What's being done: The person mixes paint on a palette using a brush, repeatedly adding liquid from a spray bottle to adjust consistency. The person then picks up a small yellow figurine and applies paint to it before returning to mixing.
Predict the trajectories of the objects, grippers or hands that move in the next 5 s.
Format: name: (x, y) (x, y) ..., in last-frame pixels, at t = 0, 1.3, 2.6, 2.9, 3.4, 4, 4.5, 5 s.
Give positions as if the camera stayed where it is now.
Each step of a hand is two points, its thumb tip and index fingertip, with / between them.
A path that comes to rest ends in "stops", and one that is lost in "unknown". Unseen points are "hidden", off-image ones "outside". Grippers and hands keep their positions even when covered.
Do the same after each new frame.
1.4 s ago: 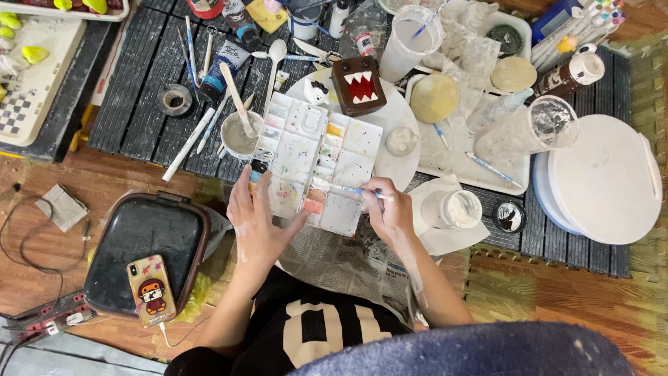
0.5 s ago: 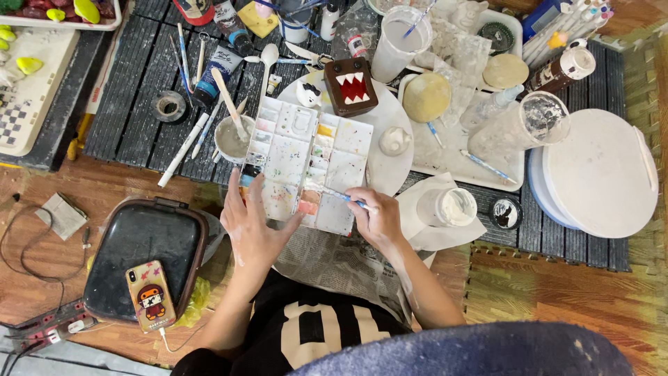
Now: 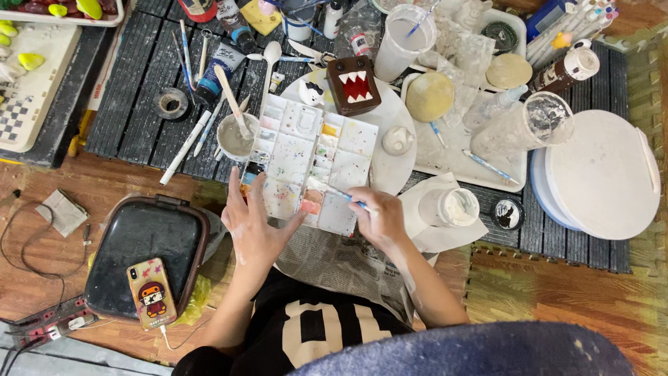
blue and white paintbrush: (342, 195) (352, 196) stops
right hand: (350, 203)/(357, 196) (363, 202)/(366, 196) stops

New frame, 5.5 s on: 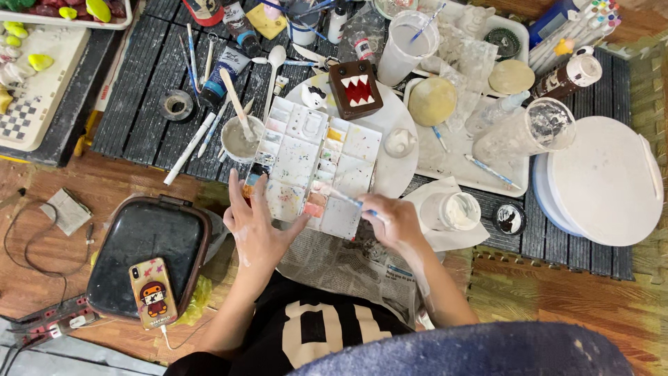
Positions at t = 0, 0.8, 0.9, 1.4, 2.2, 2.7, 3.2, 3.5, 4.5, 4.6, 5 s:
right hand: (361, 209)/(366, 209) (359, 208)/(362, 206) (359, 213)/(360, 210) (362, 215)/(367, 213) (363, 206)/(363, 204) (367, 209)/(372, 208) (375, 202)/(378, 197) (370, 200)/(374, 196) (366, 213)/(371, 210) (360, 216)/(366, 211) (365, 214)/(370, 209)

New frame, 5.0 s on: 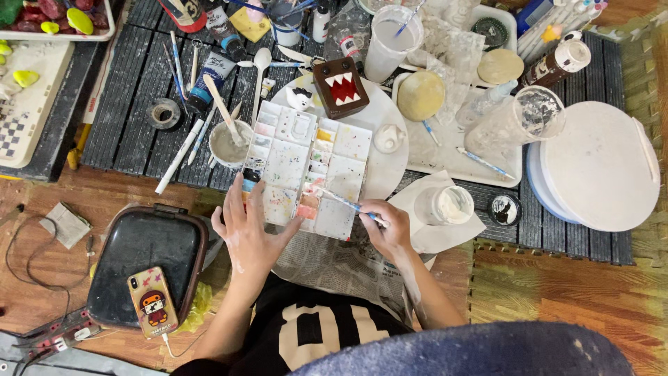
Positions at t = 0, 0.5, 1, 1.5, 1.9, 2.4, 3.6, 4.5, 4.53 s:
blue and white paintbrush: (350, 206) (347, 208) (345, 202) (342, 203) (325, 206) (290, 198) (299, 186) (288, 186) (287, 186)
small clear spray bottle with pale blue nozzle: (488, 100) (488, 100) (488, 100) (488, 100) (488, 100) (488, 100) (488, 100) (490, 89) (491, 86)
left hand: (298, 218)/(261, 183) (301, 213)/(297, 195) (307, 223)/(274, 183) (304, 222)/(287, 189) (323, 209)/(319, 195) (292, 200)/(286, 198) (303, 191)/(297, 179) (291, 190)/(281, 194) (290, 190)/(280, 196)
right hand: (361, 214)/(365, 208) (355, 217)/(360, 212) (354, 211)/(359, 205) (348, 210)/(353, 204) (337, 223)/(344, 197) (429, 75)/(436, 59) (402, 37)/(375, 17) (495, 94)/(504, 88) (494, 93)/(505, 86)

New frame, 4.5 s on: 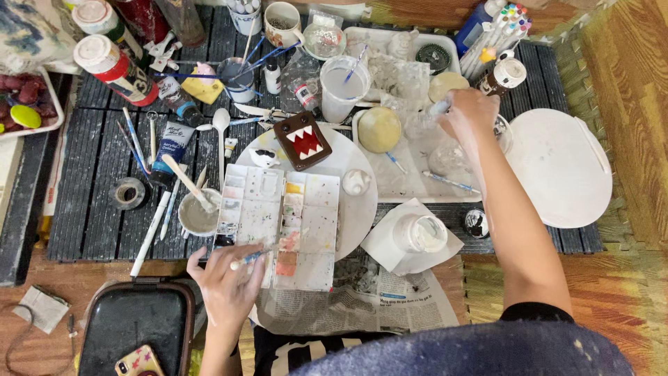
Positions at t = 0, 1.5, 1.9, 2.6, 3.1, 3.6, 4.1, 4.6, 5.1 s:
blue and white paintbrush: (257, 255) (252, 266) (251, 260) (247, 263) (244, 254) (243, 252) (264, 275) (269, 287) (267, 292)
small clear spray bottle with pale blue nozzle: (437, 113) (353, 245) (353, 245) (354, 246) (353, 246) (347, 244) stops
left hand: (261, 258)/(250, 268) (261, 262)/(256, 270) (258, 261)/(255, 270) (258, 262)/(257, 258) (257, 256)/(253, 256) (252, 251)/(249, 263) (273, 265)/(267, 261) (272, 270)/(271, 268) (270, 276)/(269, 279)
right hand: (442, 117)/(450, 109) (341, 239)/(352, 209) (339, 241)/(346, 212) (340, 243)/(345, 213) (340, 242)/(344, 216) (337, 258)/(333, 216) stops

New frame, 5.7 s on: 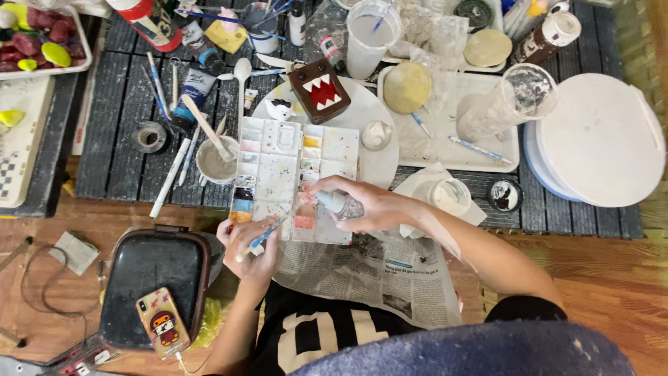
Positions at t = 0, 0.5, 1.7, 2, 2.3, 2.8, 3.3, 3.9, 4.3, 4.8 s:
blue and white paintbrush: (265, 235) (265, 245) (258, 228) (260, 228) (260, 231) (254, 232) (284, 222) (327, 192) (339, 196) (338, 201)
small clear spray bottle with pale blue nozzle: (340, 204) (355, 211) (331, 191) (332, 189) (417, 127) (429, 130) (432, 137) stops
left hand: (277, 225)/(267, 226) (278, 231)/(266, 235) (263, 221)/(257, 222) (267, 222)/(261, 223) (266, 224)/(258, 227) (268, 221)/(259, 222) (293, 215)/(285, 209) (305, 199)/(285, 176) (285, 220)/(249, 184) (289, 223)/(246, 186)
right hand: (342, 226)/(311, 194) (360, 226)/(323, 189) (339, 202)/(299, 188) (335, 205)/(300, 186) (397, 140)/(414, 104) (419, 134)/(432, 112) (331, 184)/(331, 177) (316, 201)/(321, 193) (336, 200)/(344, 196) (336, 202)/(344, 197)

